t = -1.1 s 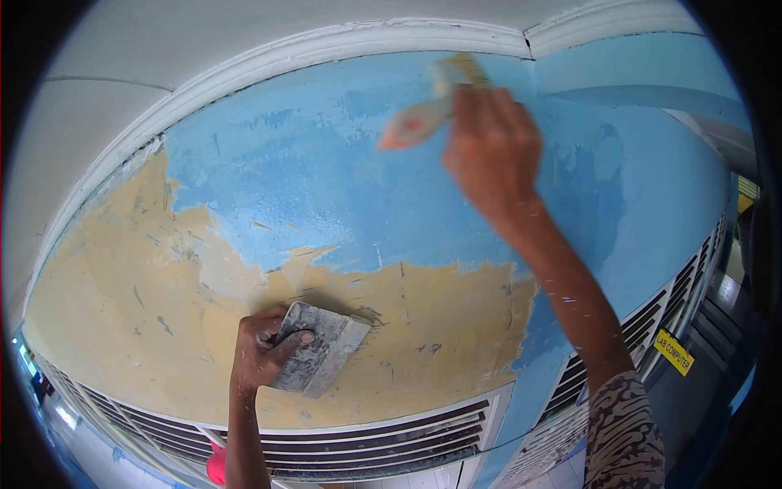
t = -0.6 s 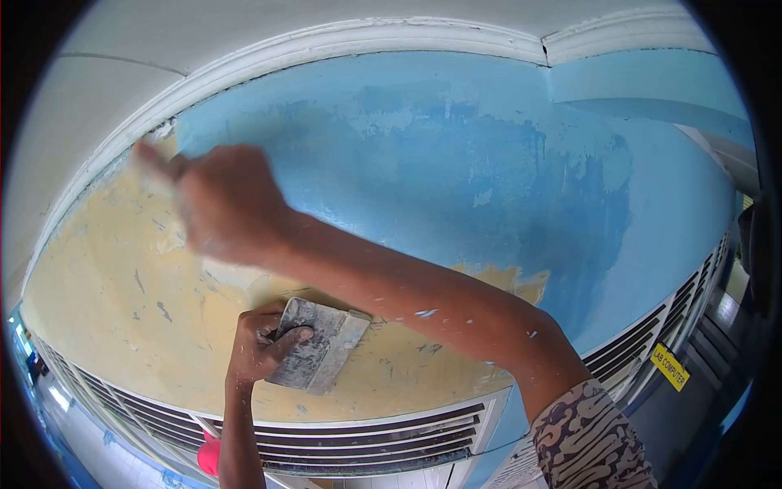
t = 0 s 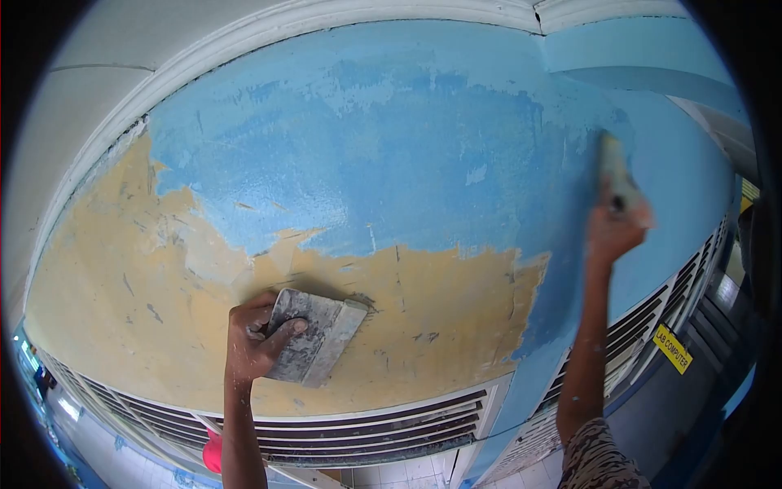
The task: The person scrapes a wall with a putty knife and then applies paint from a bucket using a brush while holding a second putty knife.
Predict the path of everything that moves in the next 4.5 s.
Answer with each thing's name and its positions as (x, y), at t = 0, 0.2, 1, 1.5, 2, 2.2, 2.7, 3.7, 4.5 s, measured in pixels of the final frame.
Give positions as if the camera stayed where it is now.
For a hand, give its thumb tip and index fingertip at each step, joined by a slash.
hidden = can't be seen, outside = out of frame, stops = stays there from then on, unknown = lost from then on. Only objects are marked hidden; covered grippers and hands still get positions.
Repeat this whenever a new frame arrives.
paint brush with cream and orange handle: (613, 175) (328, 269) (503, 315) (609, 273) (642, 279) (566, 347) (605, 339) (595, 246) (191, 207)
wide gray putty knife: (313, 337) (289, 339) (306, 346) (310, 346) (309, 345) (307, 345) (306, 344) (303, 346) (298, 349)
left hand: (302, 326)/(297, 315) (292, 333)/(285, 326) (296, 337)/(290, 331) (295, 333)/(289, 330) (294, 332)/(287, 328) (290, 333)/(283, 329) (290, 333)/(285, 328) (292, 336)/(289, 330) (284, 340)/(279, 332)
right hand: (602, 178)/(616, 181) (350, 286)/(347, 261) (511, 331)/(520, 316) (602, 289)/(615, 279) (633, 299)/(634, 289) (559, 352)/(572, 343) (584, 347)/(593, 340) (573, 254)/(578, 252) (219, 210)/(213, 187)

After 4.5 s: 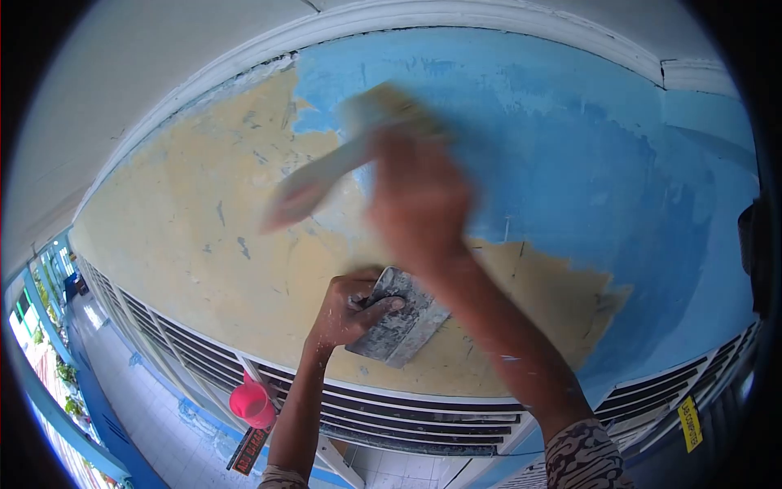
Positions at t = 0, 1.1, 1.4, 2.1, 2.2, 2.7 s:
paint brush with cream and orange handle: (357, 149) (423, 77) (555, 99) (260, 137) (364, 83) (594, 254)
right hand: (387, 161)/(390, 137) (441, 83)/(435, 55) (549, 103)/(551, 79) (288, 120)/(278, 110) (385, 87)/(366, 61) (574, 262)/(586, 253)

